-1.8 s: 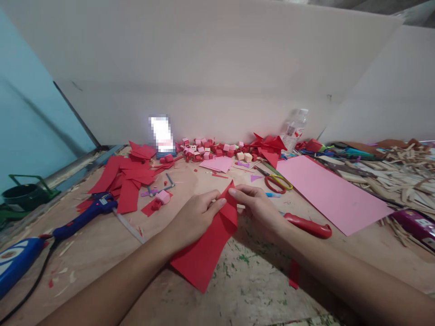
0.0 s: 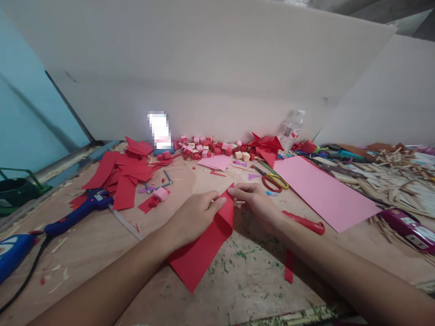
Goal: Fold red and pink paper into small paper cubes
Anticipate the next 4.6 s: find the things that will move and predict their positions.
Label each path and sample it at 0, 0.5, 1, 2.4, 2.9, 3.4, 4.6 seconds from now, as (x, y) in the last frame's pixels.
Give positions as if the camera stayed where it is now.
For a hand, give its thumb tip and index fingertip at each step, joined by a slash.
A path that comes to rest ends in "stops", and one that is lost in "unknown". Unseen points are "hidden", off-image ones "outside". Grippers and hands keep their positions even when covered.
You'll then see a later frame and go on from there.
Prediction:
red paper strip: (204, 244) (202, 251) (203, 240) (204, 228) (209, 240) (207, 244) (205, 248)
left hand: (225, 198)/(219, 214) (226, 201)/(227, 213) (220, 193)/(215, 206) (213, 183)/(210, 195) (221, 190)/(214, 203) (223, 193)/(222, 205) (229, 202)/(231, 210)
right hand: (225, 190)/(229, 199) (228, 190)/(232, 196) (224, 192)/(229, 203) (219, 199)/(222, 211) (222, 195)/(230, 207) (223, 193)/(227, 204) (227, 192)/(232, 194)

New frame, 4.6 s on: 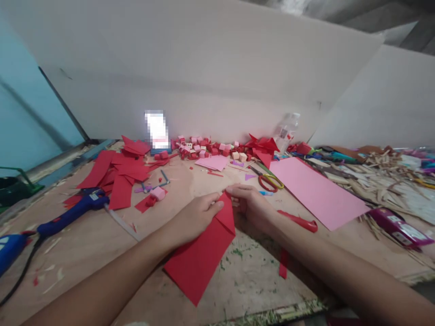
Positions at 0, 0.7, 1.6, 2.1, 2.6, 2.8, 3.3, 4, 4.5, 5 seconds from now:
red paper strip: (203, 251) (204, 243) (203, 234) (211, 227) (226, 203) (216, 186) (217, 188) (221, 222) (217, 223) (217, 221)
left hand: (227, 204)/(228, 212) (220, 194)/(215, 207) (214, 188)/(210, 200) (210, 188)/(214, 188) (213, 189)/(216, 189) (214, 188)/(213, 187) (214, 192)/(216, 189) (216, 192)/(213, 193) (216, 195)/(217, 197) (215, 193)/(216, 200)
right hand: (225, 194)/(230, 197) (226, 189)/(227, 197) (218, 199)/(219, 211) (223, 192)/(226, 202) (226, 189)/(227, 195) (228, 189)/(223, 190) (224, 195)/(222, 194) (227, 197)/(218, 196) (221, 193)/(220, 201) (222, 195)/(222, 201)

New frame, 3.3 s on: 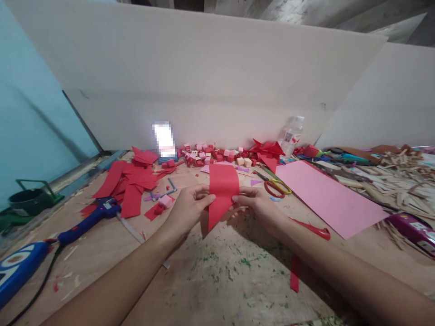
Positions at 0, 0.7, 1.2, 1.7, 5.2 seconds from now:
red paper strip: (222, 192) (227, 226) (223, 227) (223, 225) (220, 242)
left hand: (219, 196)/(221, 193) (221, 196)/(218, 197) (221, 199)/(223, 200) (220, 197)/(221, 204) (222, 206)/(211, 211)
right hand: (229, 199)/(227, 198) (232, 201)/(223, 200) (226, 197)/(226, 204) (227, 199)/(228, 205) (226, 209)/(229, 218)

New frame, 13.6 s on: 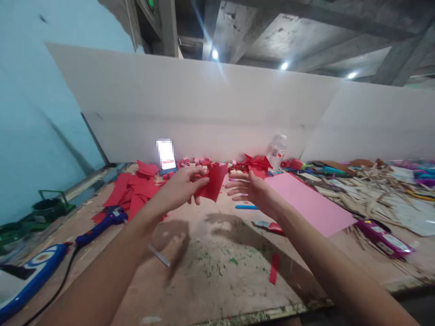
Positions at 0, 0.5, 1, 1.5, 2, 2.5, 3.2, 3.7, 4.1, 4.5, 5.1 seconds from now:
red paper strip: (213, 181) (218, 200) (223, 197) (220, 201) (208, 262) (214, 260) (207, 211) (220, 206) (219, 202) (219, 204) (222, 206)
folded red paper triangle: hidden (194, 196) (178, 189) (159, 185) (209, 208) hidden hidden hidden hidden hidden hidden
left hand: (212, 179)/(211, 184) (202, 196)/(200, 195) (182, 188)/(179, 183) (163, 187)/(160, 176) (211, 211)/(210, 204) (214, 280)/(225, 249) (210, 208)/(204, 188) (218, 232)/(219, 219) (213, 211)/(215, 215) (217, 211)/(212, 211) (219, 214)/(217, 225)
right hand: (248, 170)/(227, 177) (218, 209)/(217, 192) (222, 201)/(228, 204) (220, 204)/(224, 211) (218, 202)/(222, 208) unknown

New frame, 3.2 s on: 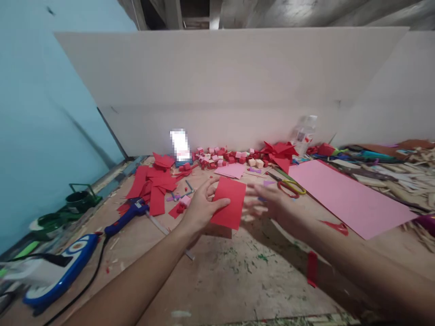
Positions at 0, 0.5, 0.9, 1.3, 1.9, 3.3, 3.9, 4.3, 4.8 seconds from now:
red paper strip: (228, 203) (242, 197) (241, 193) (242, 195) (245, 198) (240, 193) (238, 192) (237, 190) (236, 188)
left hand: (233, 200)/(222, 178) (242, 226)/(242, 212) (235, 203)/(237, 207) (240, 204)/(234, 203) (243, 207)/(240, 219) (240, 199)/(234, 216) (237, 197)/(234, 214) (236, 196)/(232, 212) (234, 195)/(231, 212)
right hand: (252, 184)/(246, 184) (242, 206)/(241, 210) (243, 203)/(239, 207) (241, 208)/(233, 205) (242, 203)/(240, 208) (236, 216)/(235, 223) (233, 217)/(234, 227) (231, 220)/(234, 231) (231, 222)/(234, 231)

